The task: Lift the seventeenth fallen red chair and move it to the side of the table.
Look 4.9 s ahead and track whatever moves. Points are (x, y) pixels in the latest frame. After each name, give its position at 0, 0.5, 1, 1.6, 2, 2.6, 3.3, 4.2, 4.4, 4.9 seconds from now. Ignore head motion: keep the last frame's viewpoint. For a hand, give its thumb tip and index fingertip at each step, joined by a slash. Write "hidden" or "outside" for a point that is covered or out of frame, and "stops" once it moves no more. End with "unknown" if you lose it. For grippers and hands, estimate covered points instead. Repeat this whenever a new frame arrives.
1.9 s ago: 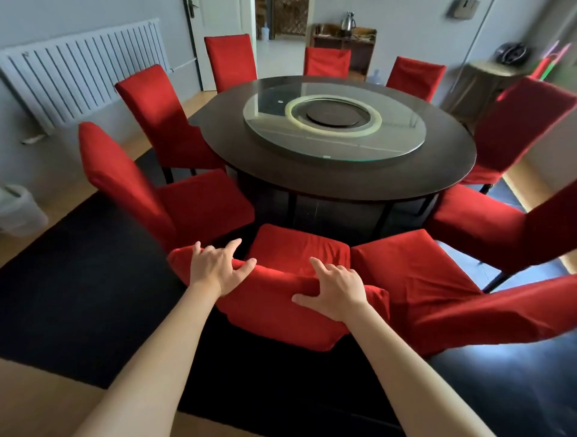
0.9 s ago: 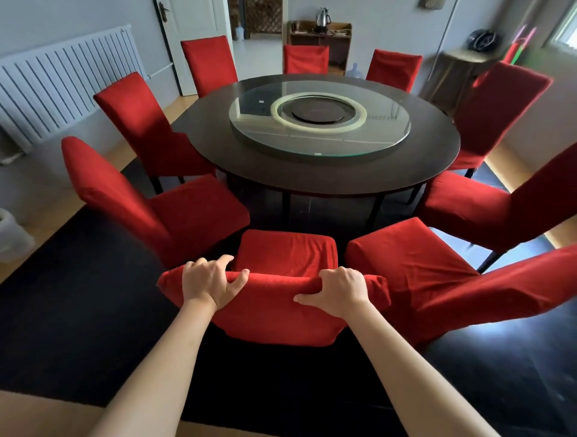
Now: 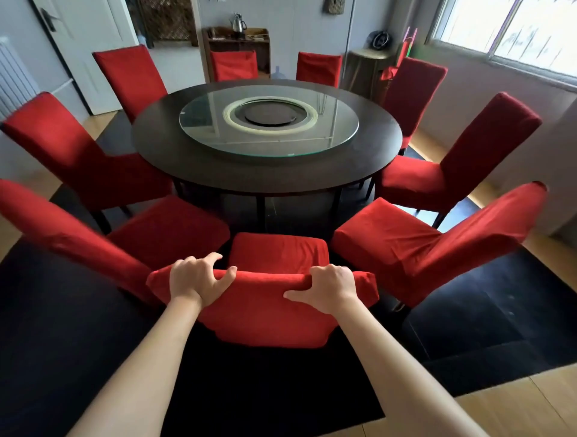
red covered dining chair: (266, 293) (268, 292) (267, 293) (265, 291) (269, 294) (270, 294) (267, 294) (269, 292) (270, 292) (278, 298)
left hand: (233, 266)/(216, 255) (233, 265)/(216, 255) (233, 264)/(216, 257) (226, 260)/(210, 253) (234, 268)/(214, 265) (236, 269)/(216, 269) (232, 267)/(213, 264) (226, 258)/(210, 258) (226, 259)/(211, 256) (173, 256)/(152, 248)
right hand: (283, 293)/(315, 284) (283, 293)/(315, 282) (282, 293)/(314, 281) (275, 289)/(307, 278) (282, 298)/(315, 286) (287, 297)/(317, 285) (283, 293)/(314, 281) (277, 284)/(307, 273) (277, 285)/(306, 273) (223, 265)/(244, 242)

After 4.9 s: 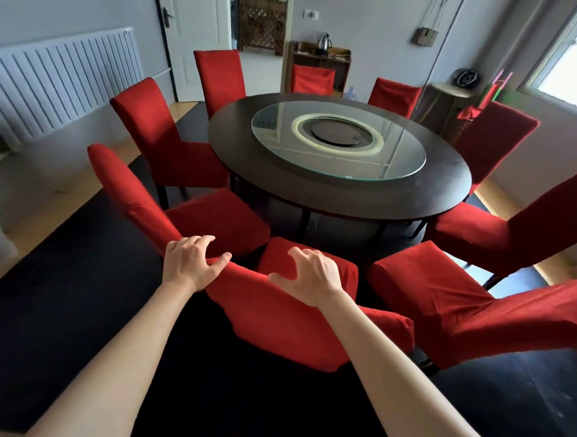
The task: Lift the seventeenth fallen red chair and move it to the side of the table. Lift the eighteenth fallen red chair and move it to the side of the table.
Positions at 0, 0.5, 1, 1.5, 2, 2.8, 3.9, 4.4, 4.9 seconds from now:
left hand: (226, 252)/(209, 238) (92, 232)/(78, 223) (22, 213)/(14, 201) (64, 179)/(66, 167) (80, 163)/(86, 153) (117, 167)/(128, 163) (97, 168)/(114, 171) (94, 163)/(108, 165) (95, 155)/(110, 159)
right hand: (269, 273)/(292, 256) (166, 246)/(196, 227) (71, 228)/(110, 199) (80, 196)/(120, 172) (87, 187)/(126, 170) (110, 187)/(145, 180) (99, 191)/(131, 200) (87, 180)/(117, 195) (85, 172)/(109, 188)

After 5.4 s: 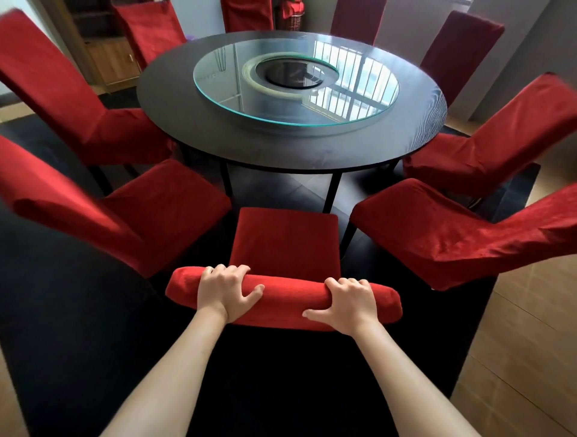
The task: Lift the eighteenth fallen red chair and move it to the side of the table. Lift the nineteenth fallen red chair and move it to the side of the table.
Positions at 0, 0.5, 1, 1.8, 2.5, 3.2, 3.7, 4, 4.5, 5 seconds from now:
left hand: (260, 283)/(244, 268) (262, 283)/(247, 267) (260, 283)/(246, 269) (185, 283)/(146, 255) outside outside outside outside/(1, 136) (11, 160)/(29, 148) (14, 155)/(32, 148)
right hand: (302, 311)/(328, 289) (301, 311)/(329, 293) (301, 311)/(329, 293) (251, 304)/(264, 252) (10, 287)/(44, 229) outside/(18, 147) outside/(10, 142) outside/(24, 154) outside/(44, 167) outside/(58, 177)

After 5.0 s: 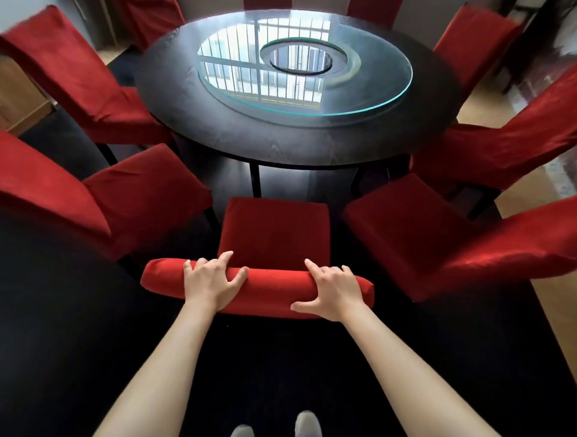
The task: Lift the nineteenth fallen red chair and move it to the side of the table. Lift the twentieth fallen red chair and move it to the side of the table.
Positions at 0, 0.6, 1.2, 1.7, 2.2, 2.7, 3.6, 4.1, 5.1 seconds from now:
left hand: (245, 266)/(229, 250) (244, 271)/(229, 257) (234, 271)/(219, 258) (231, 273)/(217, 259) (230, 273)/(217, 258) (219, 269)/(192, 240) outside outside outside
right hand: (291, 305)/(309, 258) (290, 306)/(316, 281) (277, 310)/(308, 291) (275, 311)/(307, 291) (275, 312)/(307, 292) (267, 308)/(286, 260) (15, 295)/(50, 235) outside/(23, 183) outside

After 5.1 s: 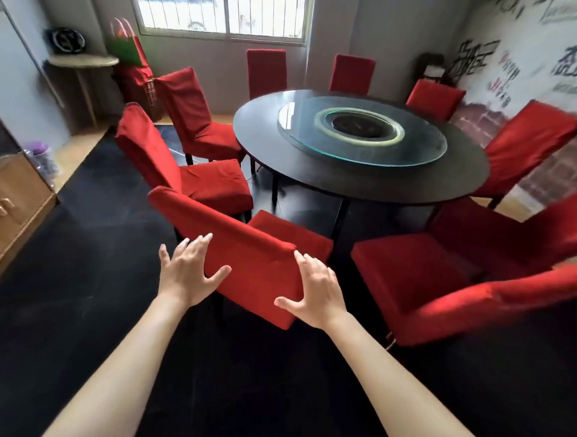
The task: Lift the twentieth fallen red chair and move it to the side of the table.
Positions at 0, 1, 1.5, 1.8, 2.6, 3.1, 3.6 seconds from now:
red covered dining chair: (248, 257) (248, 257) (261, 262) (260, 264) (260, 262) (258, 259) (258, 257)
left hand: (228, 264)/(207, 230) (207, 206)/(203, 182) (208, 207)/(209, 189) (204, 213)/(202, 199) (201, 207)/(204, 198) (200, 203)/(205, 194) (200, 200)/(206, 191)
right hand: (274, 297)/(299, 248) (223, 245)/(253, 211) (230, 241)/(265, 222) (229, 243)/(264, 225) (227, 239)/(258, 239) (225, 237)/(255, 238) (225, 235)/(255, 235)

